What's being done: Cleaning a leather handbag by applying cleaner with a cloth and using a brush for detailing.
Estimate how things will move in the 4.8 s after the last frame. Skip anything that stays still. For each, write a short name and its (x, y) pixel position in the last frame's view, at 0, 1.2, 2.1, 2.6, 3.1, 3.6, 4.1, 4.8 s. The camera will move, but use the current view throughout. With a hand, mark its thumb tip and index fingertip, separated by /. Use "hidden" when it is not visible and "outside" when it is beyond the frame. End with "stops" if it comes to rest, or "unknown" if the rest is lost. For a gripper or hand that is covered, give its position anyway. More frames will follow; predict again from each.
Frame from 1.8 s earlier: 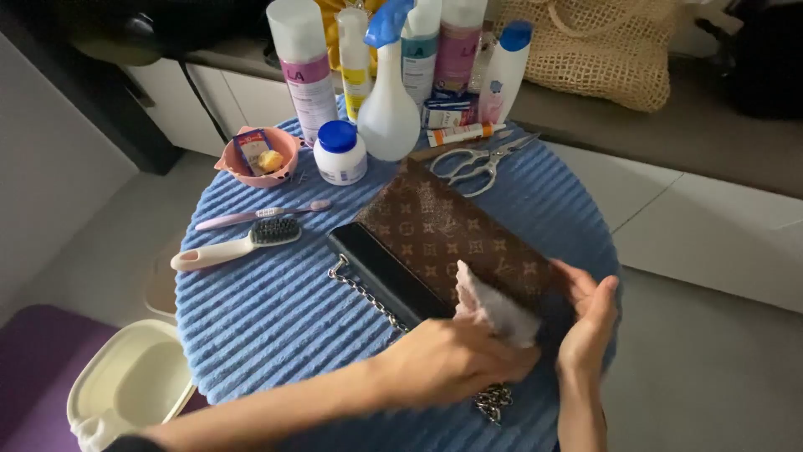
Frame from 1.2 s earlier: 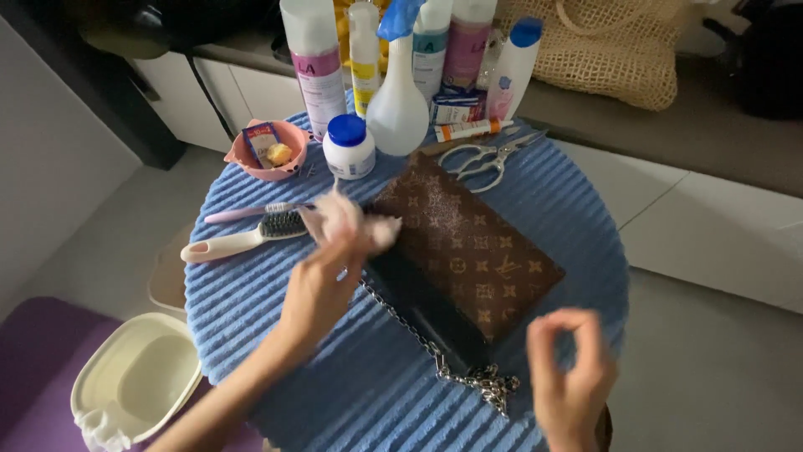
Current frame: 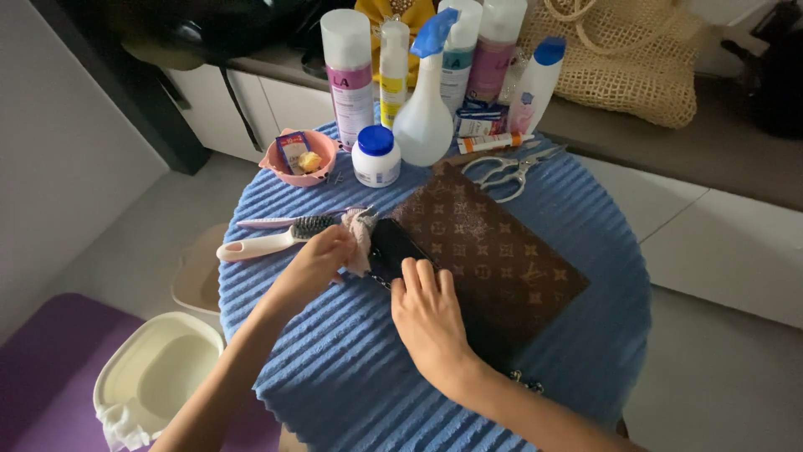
brown and black leather handbag with chain strap: (474, 269) (504, 290) (541, 217) (553, 205) (568, 204) (563, 198) (558, 204) (571, 191)
pink and grey cleaning cloth: (359, 240) hidden (464, 177) (475, 164) (488, 151) (479, 137) (472, 141) (455, 133)
left hand: (346, 250)/(357, 251) (388, 248)/(396, 265) (480, 127)/(478, 156) (496, 102)/(492, 145) (501, 117)/(480, 146) (484, 100)/(480, 144) (477, 97)/(473, 141) (432, 96)/(449, 103)
right hand: (409, 290)/(408, 299) (344, 329)/(362, 334) (518, 150)/(484, 126) (516, 139)/(499, 107) (512, 119)/(496, 108) (507, 116)/(504, 103) (521, 126)/(513, 119) (482, 127)/(482, 126)

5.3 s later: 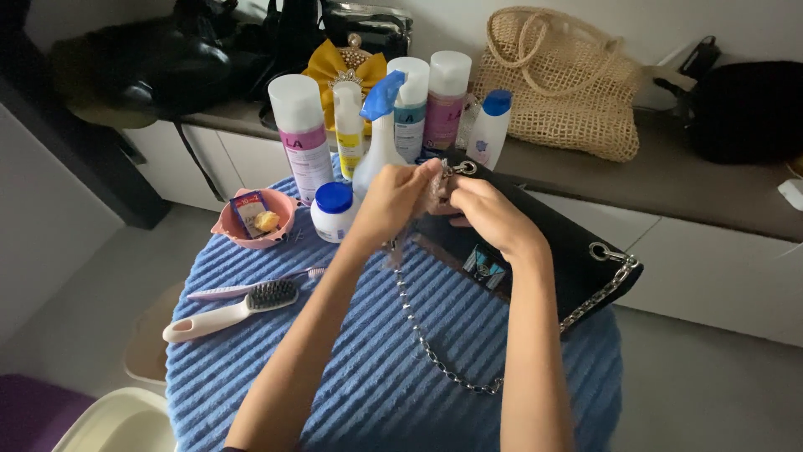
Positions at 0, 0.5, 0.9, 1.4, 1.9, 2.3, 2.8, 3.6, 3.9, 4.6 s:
brown and black leather handbag with chain strap: (527, 249) (532, 241) (530, 238) (529, 240) (526, 241) (526, 241) (529, 245) (524, 247) (517, 251) (496, 262)
pink and grey cleaning cloth: (430, 198) (425, 222) (423, 219) (417, 214) (411, 223) (418, 207) (423, 255) (429, 232) (426, 198) (415, 183)
left hand: (436, 165)/(430, 202) (440, 198)/(445, 217) (442, 186)/(437, 219) (430, 185)/(440, 203) (410, 208)/(416, 212) (441, 182)/(448, 193) (443, 229)/(445, 246) (436, 225)/(435, 229) (438, 179)/(443, 202) (427, 141)/(438, 180)
right hand: (433, 195)/(423, 173) (459, 153)/(442, 163) (441, 169)/(430, 168) (440, 162)/(427, 167) (436, 166)/(415, 181) (445, 156)/(428, 162) (462, 145)/(449, 149) (453, 149)/(453, 128) (463, 139)/(447, 133) (431, 154)/(409, 146)

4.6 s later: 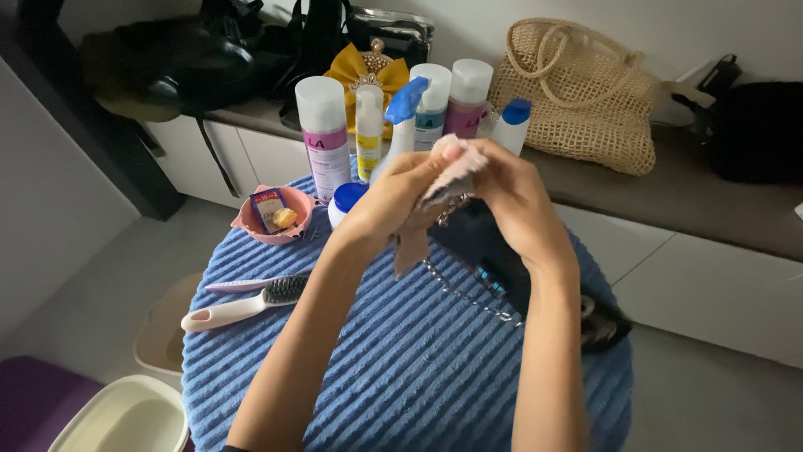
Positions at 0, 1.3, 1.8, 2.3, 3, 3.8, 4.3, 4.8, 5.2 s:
brown and black leather handbag with chain strap: (517, 270) (518, 267) (507, 277) (520, 274) (544, 259) (542, 314) (472, 328) (460, 341) (460, 336)
pink and grey cleaning cloth: (439, 188) (419, 167) (423, 178) (436, 203) (478, 209) (489, 202) (500, 219) (497, 203) (491, 201)
left hand: (454, 148)/(462, 187) (424, 141)/(430, 154) (428, 155)/(422, 190) (447, 178)/(450, 200) (482, 195)/(477, 209) (501, 187)/(496, 210) (507, 206)/(496, 228) (512, 180)/(508, 214) (500, 172)/(498, 207)
right hand: (458, 161)/(436, 152) (478, 155)/(474, 180) (572, 122)/(545, 133) (585, 132)/(559, 143) (552, 217)/(554, 201) (535, 277)/(551, 213) (508, 292)/(538, 280) (532, 320)/(543, 298) (528, 184)/(514, 196)

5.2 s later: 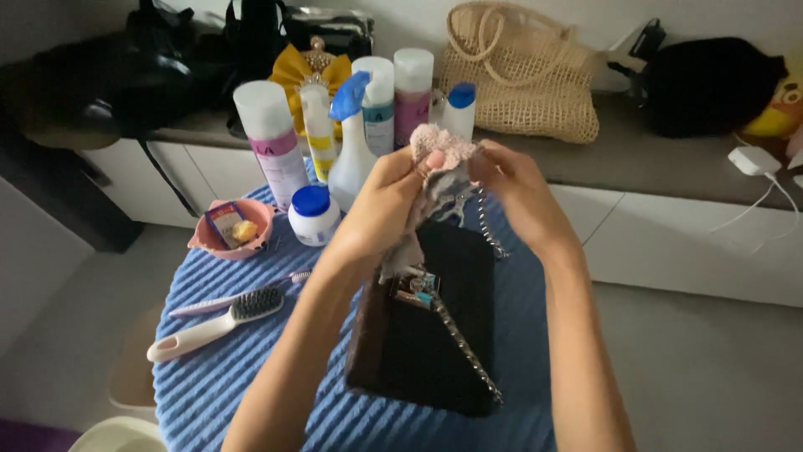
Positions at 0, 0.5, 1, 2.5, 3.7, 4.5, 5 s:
brown and black leather handbag with chain strap: (427, 316) (431, 313) (423, 309) (443, 304) (435, 308) (456, 299) (446, 294)
pink and grey cleaning cloth: (437, 182) (485, 227) (470, 220) (525, 295) (529, 371) (585, 169) (551, 290)
left hand: (441, 153)/(444, 187) (496, 221)/(498, 213) (477, 186)/(490, 207) (521, 286)/(538, 322) (511, 394)/(512, 401) (595, 136)/(604, 183) (557, 300)/(544, 323)
right hand: (471, 161)/(461, 175) (546, 102)/(521, 121) (497, 234)/(491, 230) (535, 156)/(525, 77) (629, 154)/(630, 83) (586, 142)/(564, 104) (638, 139)/(651, 92)

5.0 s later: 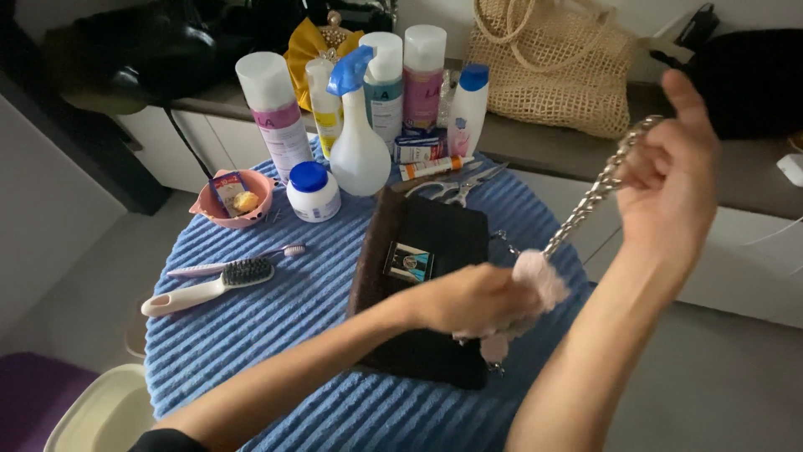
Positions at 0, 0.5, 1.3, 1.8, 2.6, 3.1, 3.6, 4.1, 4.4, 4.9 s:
brown and black leather handbag with chain strap: (423, 282) (420, 280) (415, 294) (414, 298) (416, 292) (419, 290) (422, 290) (425, 281) (422, 285) (387, 259)
pink and grey cleaning cloth: (533, 289) (520, 336) (493, 153) (486, 139) (490, 167) (487, 223) (459, 268) (508, 263) (429, 198) (367, 122)
left hand: (536, 300)/(524, 323) (494, 363)/(499, 355) (506, 91)/(515, 129) (490, 88)/(526, 106) (491, 141)/(494, 161) (499, 208)/(514, 194) (509, 246)/(486, 258) (519, 259)/(515, 263) (421, 164)/(430, 184) (350, 83)/(377, 101)
right hand: (643, 133)/(663, 79) (686, 139)/(729, 84) (514, 146)/(529, 109) (470, 223)/(462, 239) (460, 323)/(480, 325) (566, 228)/(552, 218) (527, 224)/(522, 229) (528, 228)/(528, 215) (493, 227)/(494, 235) (457, 147)/(455, 157)

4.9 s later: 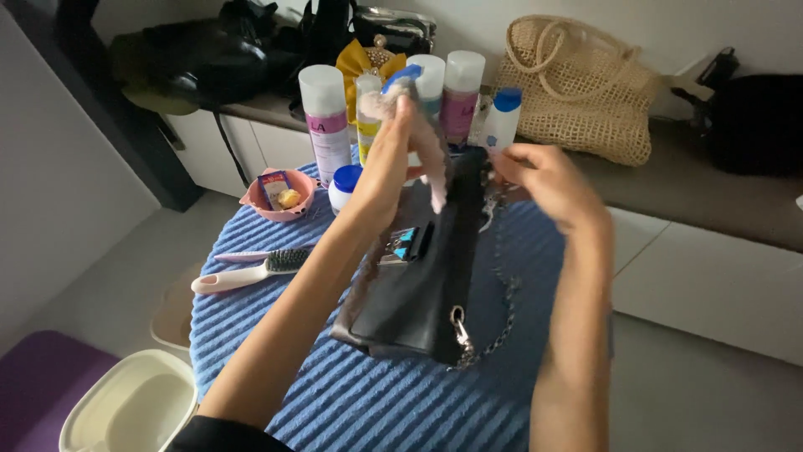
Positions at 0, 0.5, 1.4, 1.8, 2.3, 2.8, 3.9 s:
brown and black leather handbag with chain strap: (420, 257) (411, 262) (417, 261) (412, 257) (404, 244) (405, 257) (418, 255)
pink and grey cleaning cloth: (414, 132) (466, 146) (472, 157) (463, 158) (408, 153) (450, 143) (442, 153)
left hand: (406, 96)/(422, 115) (476, 167)/(469, 147) (478, 175)/(473, 161) (475, 175)/(476, 165) (425, 160)/(428, 162) (449, 151)/(454, 152) (437, 149)/(447, 151)
right hand: (492, 160)/(488, 169) (482, 131)/(478, 159) (489, 128)/(491, 161) (487, 130)/(490, 162) (481, 138)/(477, 162) (480, 142)/(475, 162) (477, 164)/(490, 183)

